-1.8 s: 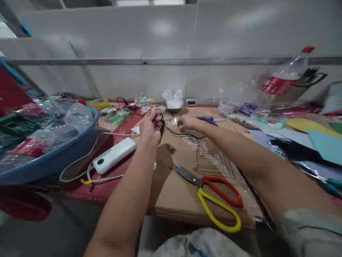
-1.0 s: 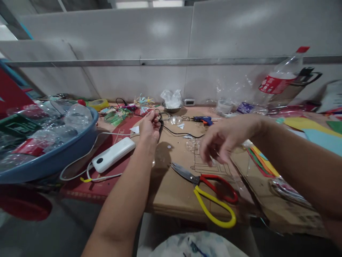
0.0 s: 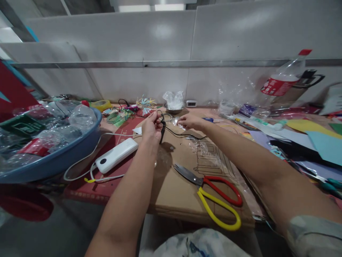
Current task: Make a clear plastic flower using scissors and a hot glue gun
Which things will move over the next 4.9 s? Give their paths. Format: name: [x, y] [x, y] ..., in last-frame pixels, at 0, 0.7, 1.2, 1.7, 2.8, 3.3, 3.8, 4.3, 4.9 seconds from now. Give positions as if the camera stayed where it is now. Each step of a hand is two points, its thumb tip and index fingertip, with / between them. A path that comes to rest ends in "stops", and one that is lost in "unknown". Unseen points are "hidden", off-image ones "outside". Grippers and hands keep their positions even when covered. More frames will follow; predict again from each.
small clear plastic piece: [158, 113] [182, 119] [185, 118] [182, 118] [175, 116] [209, 126] [222, 125] [215, 128] [214, 127]
left hand: [158, 110]/[156, 113] [184, 123]/[179, 122] [181, 115]/[180, 118] [182, 118]/[178, 120] [173, 113]/[170, 112] [205, 128]/[199, 127] [220, 124]/[212, 123] [210, 127]/[206, 126] [215, 130]/[209, 129]
right hand: [174, 125]/[178, 126] [182, 113]/[183, 115] [185, 111]/[188, 113] [183, 114]/[186, 114] [180, 136]/[176, 138] [217, 125]/[217, 124] [231, 121]/[228, 119] [222, 127]/[220, 127] [214, 129]/[217, 130]

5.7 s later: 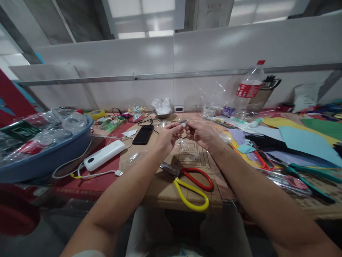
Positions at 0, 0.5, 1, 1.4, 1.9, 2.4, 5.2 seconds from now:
scissors with red and yellow handles: [178, 176] [178, 176] [178, 176] [178, 176] [179, 175] [185, 173] hidden
small clear plastic piece: [184, 124] [185, 124] [185, 124] [184, 124] [169, 115] [156, 110] [173, 118]
left hand: [185, 126]/[181, 125] [182, 122]/[183, 125] [186, 125]/[182, 127] [185, 125]/[181, 127] [169, 115]/[166, 116] [158, 107]/[154, 111] [175, 119]/[171, 123]
right hand: [185, 121]/[187, 125] [184, 124]/[187, 125] [183, 124]/[184, 127] [182, 124]/[184, 126] [188, 183]/[184, 175] [195, 184]/[185, 166] unknown

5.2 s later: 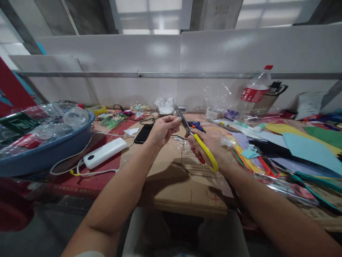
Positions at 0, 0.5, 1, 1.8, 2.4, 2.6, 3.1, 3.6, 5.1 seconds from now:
scissors with red and yellow handles: hidden [193, 137] [193, 137] [194, 139] [185, 169] [186, 177] [189, 177] [189, 177] [192, 176]
small clear plastic piece: [180, 119] [177, 121] [176, 123] [175, 125] [159, 111] [165, 113] [187, 135] [191, 135] [168, 115]
left hand: [182, 120]/[177, 123] [180, 122]/[174, 124] [178, 124]/[173, 125] [178, 127]/[172, 127] [161, 110]/[155, 114] [167, 115]/[161, 118] [190, 137]/[185, 136] [195, 137]/[190, 134] [169, 113]/[166, 116]

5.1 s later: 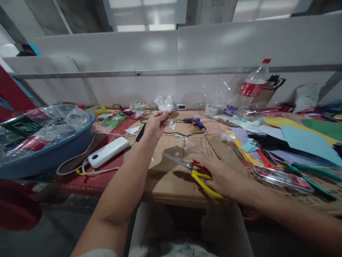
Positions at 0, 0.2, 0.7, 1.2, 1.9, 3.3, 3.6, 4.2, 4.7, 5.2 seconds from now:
scissors with red and yellow handles: [193, 170] [200, 148] [192, 136] [193, 135] [197, 133] [196, 135] [197, 136] [197, 141] [221, 123] [203, 136]
small clear plastic piece: [168, 112] [169, 112] [171, 110] [175, 112] [183, 118] [181, 121] [179, 123] [177, 126] [182, 130] [191, 143]
left hand: [170, 111]/[166, 114] [170, 110]/[166, 112] [172, 110]/[169, 112] [177, 112]/[172, 117] [185, 118]/[179, 122] [182, 122]/[177, 124] [181, 125]/[176, 126] [177, 126]/[172, 127] [183, 130]/[178, 131] [195, 146]/[189, 145]
right hand: [204, 177]/[190, 163] [196, 163]/[188, 140] [184, 139]/[184, 142] [184, 138]/[184, 137] [187, 134]/[187, 136] [188, 138]/[189, 140] [188, 139]/[190, 142] [188, 144]/[189, 142] [205, 131]/[207, 119] [191, 144]/[193, 133]

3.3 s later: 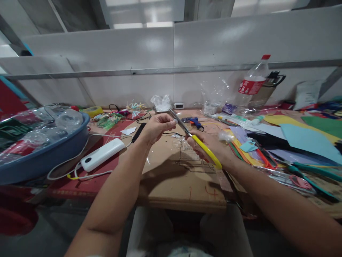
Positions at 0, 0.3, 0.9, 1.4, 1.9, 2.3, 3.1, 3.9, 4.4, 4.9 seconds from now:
scissors with red and yellow handles: [192, 136] [192, 138] [193, 143] [216, 123] [199, 137] [211, 128] [195, 140] stops
small clear plastic piece: [176, 121] [174, 123] [172, 127] [177, 130] [187, 144] [195, 133] [171, 114] [172, 114] [173, 115] [174, 116]
left hand: [178, 123]/[172, 125] [177, 125]/[171, 127] [172, 127]/[167, 128] [179, 131]/[173, 132] [191, 148]/[185, 146] [197, 133]/[192, 135] [175, 114]/[170, 119] [174, 114]/[171, 117] [174, 115]/[171, 118] [178, 117]/[172, 119]
right hand: [183, 140]/[185, 141] [183, 141]/[186, 143] [184, 146]/[185, 143] [201, 132]/[204, 119] [187, 146]/[189, 134] [196, 130]/[201, 124] [188, 140]/[188, 145] [185, 141]/[187, 146] [190, 137]/[188, 146] [186, 138]/[187, 143]

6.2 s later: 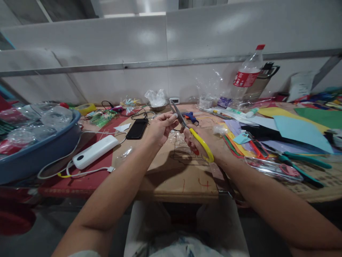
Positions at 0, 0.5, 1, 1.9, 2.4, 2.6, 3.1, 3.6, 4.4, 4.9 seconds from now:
scissors with red and yellow handles: [188, 130] [188, 131] [188, 132] [184, 136] [193, 125] [202, 121] [206, 121] [195, 125] [188, 131] [187, 131]
small clear plastic piece: [176, 115] [176, 116] [173, 118] [164, 125] [179, 134] [186, 128] [188, 125] [177, 115] stops
left hand: [179, 115]/[173, 119] [179, 116]/[171, 120] [177, 118]/[170, 120] [167, 127]/[161, 126] [184, 136]/[178, 136] [185, 124]/[183, 129] [193, 126]/[188, 127] [182, 115]/[176, 119] stops

